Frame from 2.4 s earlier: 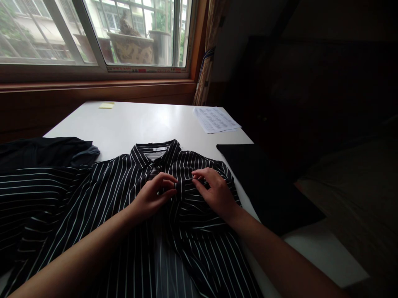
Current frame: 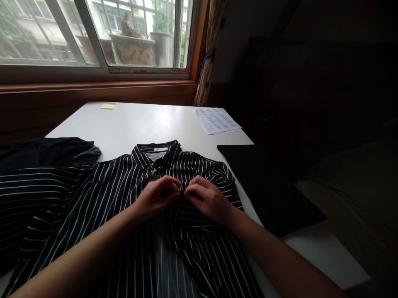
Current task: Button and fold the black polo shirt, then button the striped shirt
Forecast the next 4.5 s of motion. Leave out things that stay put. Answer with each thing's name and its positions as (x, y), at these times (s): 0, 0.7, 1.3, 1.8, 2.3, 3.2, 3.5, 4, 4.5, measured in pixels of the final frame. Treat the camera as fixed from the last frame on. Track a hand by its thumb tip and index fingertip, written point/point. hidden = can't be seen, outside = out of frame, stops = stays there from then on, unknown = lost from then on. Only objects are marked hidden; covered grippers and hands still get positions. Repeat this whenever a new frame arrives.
right hand: (189, 197)/(185, 196) (187, 196)/(186, 188) (187, 196)/(184, 190) stops

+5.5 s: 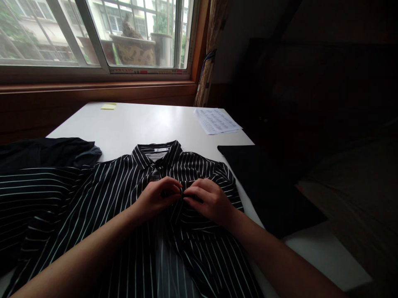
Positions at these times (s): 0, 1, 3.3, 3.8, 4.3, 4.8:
left hand: (179, 197)/(181, 188) (178, 194)/(180, 186) (186, 207)/(193, 197) (185, 208)/(195, 196) (185, 206)/(194, 192) (185, 207)/(194, 192)
right hand: (187, 199)/(185, 194) (183, 209)/(187, 193) unknown

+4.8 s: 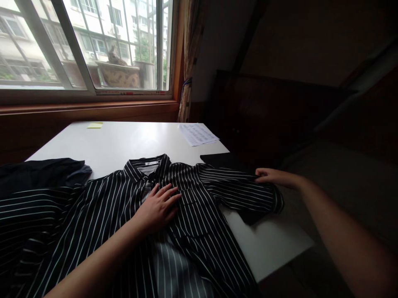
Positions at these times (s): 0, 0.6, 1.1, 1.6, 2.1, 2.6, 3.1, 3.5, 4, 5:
black shirt with white stripes: (145, 241) (145, 241) (147, 240) (146, 242) (151, 233) (152, 237) (152, 240) (151, 230) (150, 220) (150, 218)
left hand: (177, 210)/(183, 196) (177, 210)/(184, 196) (177, 210)/(185, 198) (177, 219)/(186, 218) (154, 182)/(153, 186) (140, 192)/(143, 181) (138, 187)/(143, 182) (143, 180)/(145, 178) (143, 179)/(145, 178) (146, 178)/(145, 179)
right hand: (255, 181)/(259, 180) (255, 179)/(254, 171) (191, 176)/(183, 174) (161, 179)/(155, 172) (165, 179)/(162, 172) (165, 181)/(162, 175) (163, 179)/(162, 175) (151, 179)/(148, 177) (156, 180)/(152, 179) (153, 178)/(152, 180)

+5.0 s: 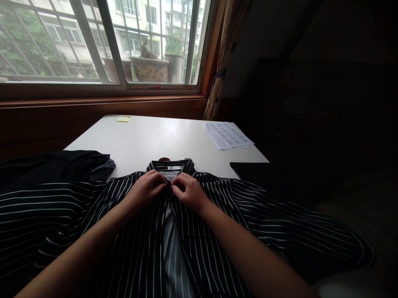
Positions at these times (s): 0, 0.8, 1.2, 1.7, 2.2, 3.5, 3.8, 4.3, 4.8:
right hand: (174, 186)/(173, 187) (175, 184)/(176, 179) (176, 186)/(174, 182) (174, 185)/(173, 178) (174, 186)/(173, 177) (174, 188)/(174, 181) stops

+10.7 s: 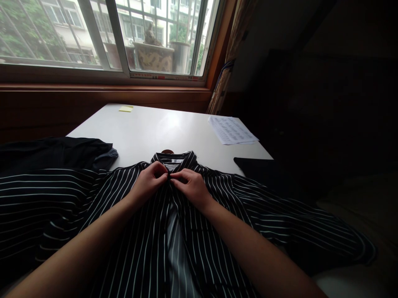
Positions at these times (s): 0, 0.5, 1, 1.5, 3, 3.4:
right hand: (173, 180)/(169, 176) (174, 180)/(171, 179) (174, 181)/(170, 182) (174, 183)/(172, 185) (175, 179)/(174, 178) (175, 179)/(174, 178)

